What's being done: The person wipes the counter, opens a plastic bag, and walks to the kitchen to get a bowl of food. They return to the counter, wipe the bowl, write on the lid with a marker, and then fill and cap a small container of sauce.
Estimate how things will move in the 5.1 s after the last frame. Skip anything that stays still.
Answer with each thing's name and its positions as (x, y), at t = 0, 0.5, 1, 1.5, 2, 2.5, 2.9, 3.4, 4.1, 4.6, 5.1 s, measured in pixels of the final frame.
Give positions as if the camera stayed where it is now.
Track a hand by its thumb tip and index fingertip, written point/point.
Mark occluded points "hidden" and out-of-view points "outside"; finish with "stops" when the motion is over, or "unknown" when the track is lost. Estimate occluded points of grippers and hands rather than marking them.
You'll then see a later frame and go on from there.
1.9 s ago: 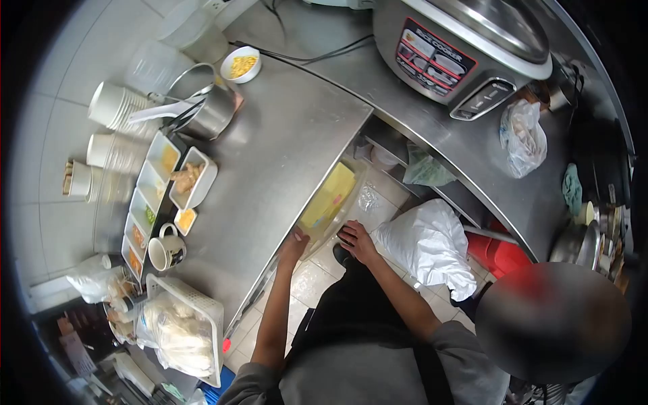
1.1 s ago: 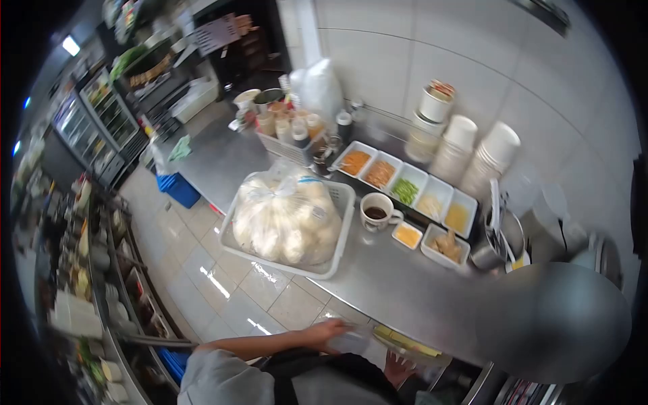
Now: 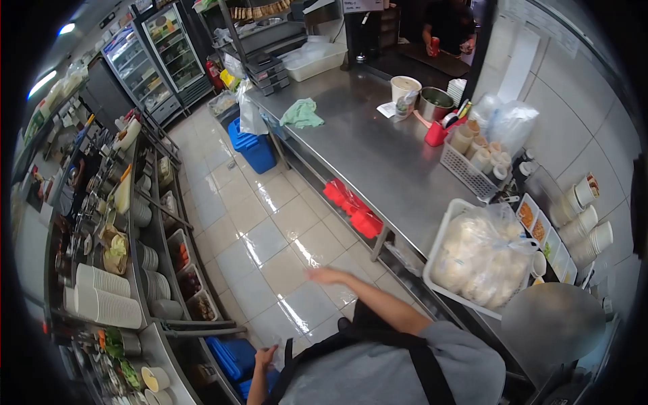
clear plastic bag: (280, 356) hidden hidden hidden (248, 146) (351, 111) (386, 124) (389, 123) (391, 124) (384, 113) (359, 104)
green cloth: (301, 113) (301, 113) (311, 111) (423, 183) (347, 125) (440, 158) stops
clear mouth shield with white straps: hidden hidden hidden hidden hidden (349, 55) (349, 46) (350, 36) (355, 42) (359, 47) (407, 44)
left hand: (278, 347)/(270, 350) (249, 294)/(244, 295) (236, 243)/(233, 249) (223, 207)/(219, 213) (245, 137)/(245, 140) (337, 99)/(351, 109) (366, 105)/(375, 115) (382, 103)/(384, 105) (390, 98)/(389, 91) (385, 78)/(382, 80) (356, 81)/(351, 84)
right hand: (306, 278)/(303, 272) (285, 128)/(285, 116) (295, 115)/(300, 104) (417, 172)/(430, 172) (343, 145)/(347, 135) (389, 140)/(397, 137) (378, 133)/(386, 126) (398, 136)/(406, 136) (398, 147)/(394, 142) (389, 137)/(389, 135) (409, 137)/(415, 136)

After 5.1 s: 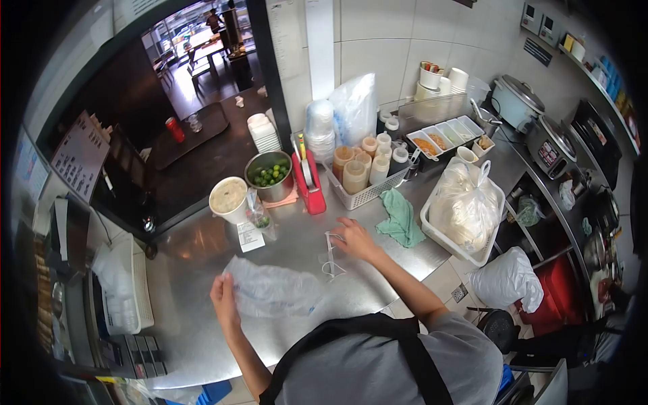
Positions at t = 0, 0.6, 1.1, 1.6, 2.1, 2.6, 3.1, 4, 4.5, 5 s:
clear plastic bag: (271, 289) (282, 303) (319, 259) (328, 239) (295, 227) (309, 275) (353, 183) (327, 122) (328, 110) (328, 110)
left hand: (227, 275)/(230, 285) (237, 300)/(242, 309) (313, 211)/(296, 210) (325, 198)/(308, 202) (276, 186)/(278, 186) (285, 232)/(303, 232) (308, 163)/(313, 151) (311, 132)/(317, 131) (312, 175)/(312, 162) (343, 240)/(337, 224)
right hand: (334, 240)/(334, 231) (319, 127)/(310, 108) (326, 126)/(313, 110) (324, 129)/(313, 112) (323, 140)/(338, 146) (334, 259)/(319, 251) (351, 153)/(344, 146) (340, 134)/(341, 138) (359, 128)/(356, 120) (367, 226)/(366, 216)

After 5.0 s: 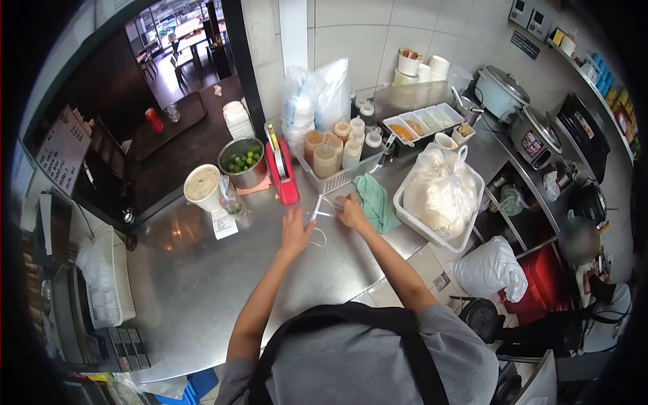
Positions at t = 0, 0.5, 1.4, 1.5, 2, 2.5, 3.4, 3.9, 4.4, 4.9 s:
clear mouth shield with white straps: (316, 213) (312, 249) (260, 293) (256, 290) (238, 288) (229, 286) hidden hidden hidden hidden
left hand: (314, 225)/(307, 209) (298, 231)/(294, 226) (243, 284)/(245, 279) (251, 286)/(254, 281) (243, 287)/(240, 281) (211, 308)/(211, 304) unknown
right hand: (339, 211)/(338, 201) (321, 234)/(318, 225) (293, 280)/(284, 277) (287, 277)/(278, 273) (286, 287)/(282, 288) (322, 218)/(317, 225) unknown

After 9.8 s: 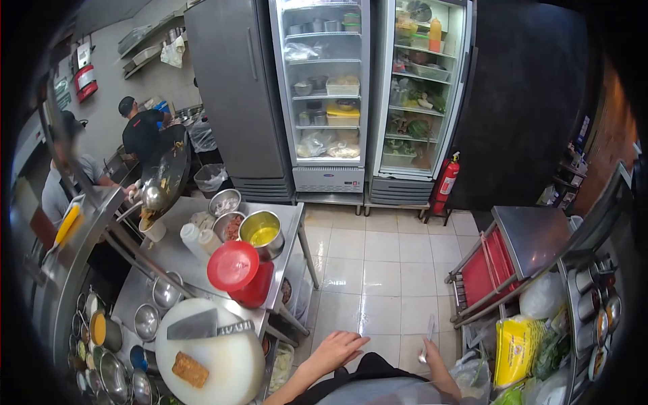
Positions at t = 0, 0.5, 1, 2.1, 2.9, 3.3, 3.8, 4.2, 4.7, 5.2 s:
metal tongs: (427, 339) (382, 260) (334, 180) (244, 187) (235, 193) (247, 230) stops
left hand: (360, 354)/(366, 340) (349, 260)/(347, 252) (312, 302)/(310, 307) (281, 301)/(285, 307) (250, 244)/(247, 248) (264, 202)/(270, 206) stops
right hand: (424, 339)/(422, 343) (424, 315)/(428, 319) (341, 184)/(335, 192) (262, 187)/(259, 190) (249, 194)/(241, 191) (272, 216)/(261, 225) (274, 211)/(271, 219) stops

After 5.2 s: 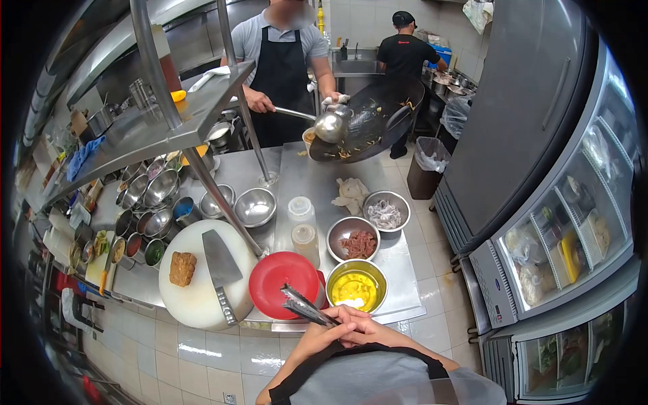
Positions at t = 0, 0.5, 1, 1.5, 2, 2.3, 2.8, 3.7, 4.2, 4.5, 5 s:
metal tongs: (309, 307) (325, 299) (518, 274) (491, 234) (446, 159) (385, 117) (321, 124) (312, 136) (343, 119) (342, 130) (374, 150)
white paper bowl of stir-fried food: (311, 140) (311, 140) (311, 140) (311, 140) (311, 140) (311, 140) (311, 140) (344, 155) (343, 157) (356, 156) (395, 173)
left hand: (354, 325)/(349, 328) (361, 339)/(362, 310) (491, 319)/(493, 316) (503, 291)/(503, 291) (462, 219)/(461, 217) (440, 182)/(433, 180) (346, 143)/(341, 147) (352, 154)/(351, 157) (354, 158)/(355, 160) (367, 158)/(367, 157) (415, 177)/(416, 176)
right hand: (341, 335)/(330, 330) (364, 326)/(345, 324) (521, 297)/(510, 286) (505, 249)/(502, 242) (460, 166)/(457, 157) (399, 121)/(394, 113) (321, 115)/(318, 116) (319, 131)/(314, 130) (346, 109)/(341, 111) (342, 120)/(344, 126) (368, 136)/(365, 143)

